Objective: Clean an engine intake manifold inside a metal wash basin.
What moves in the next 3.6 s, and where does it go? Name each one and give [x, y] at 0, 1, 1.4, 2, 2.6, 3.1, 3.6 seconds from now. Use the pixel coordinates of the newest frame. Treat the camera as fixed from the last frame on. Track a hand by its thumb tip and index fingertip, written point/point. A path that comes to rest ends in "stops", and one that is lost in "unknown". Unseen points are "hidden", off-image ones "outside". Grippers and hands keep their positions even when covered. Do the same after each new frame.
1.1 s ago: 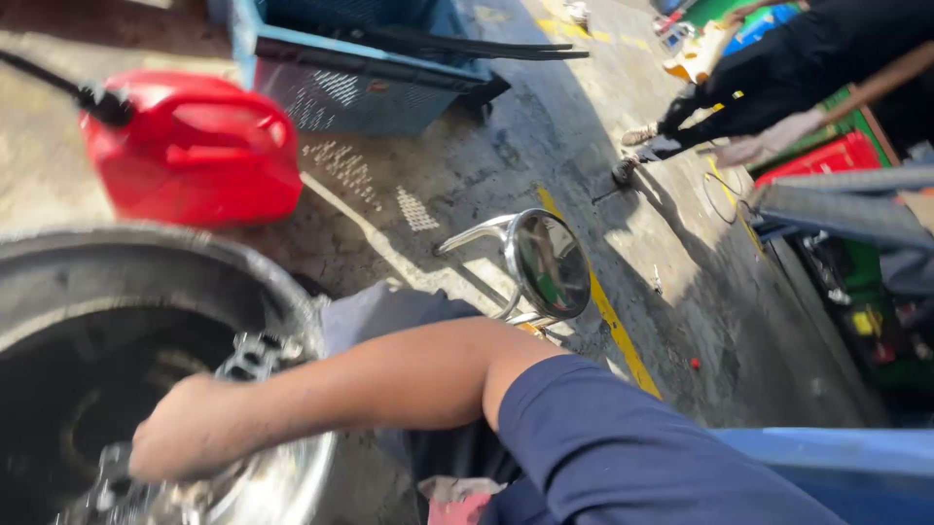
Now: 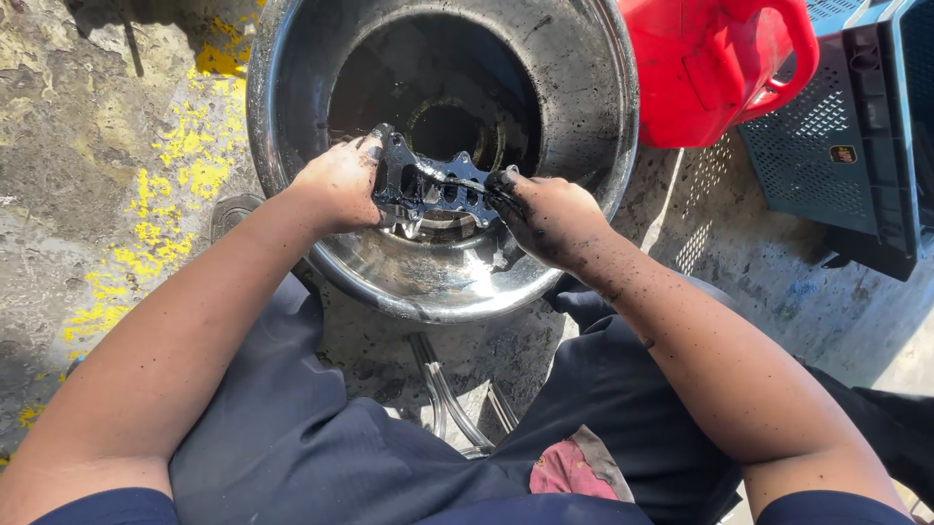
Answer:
black engine intake manifold: [445, 197] [439, 178] [467, 184] [462, 190] [457, 189] [445, 199] [444, 201]
small dark scrubbing brush: [496, 185] [465, 152] [424, 177] hidden hidden hidden [437, 161]
left hand: [385, 212]/[379, 141] [397, 211]/[393, 146] [394, 212]/[392, 144] [386, 223]/[387, 160] [391, 215]/[390, 158] [373, 212]/[370, 156] [376, 209]/[370, 155]
right hand: [497, 207]/[504, 194] [463, 168]/[477, 171] [439, 188]/[432, 184] [435, 184]/[428, 190] [430, 191]/[417, 186] [441, 197]/[421, 187] [444, 185]/[438, 178]

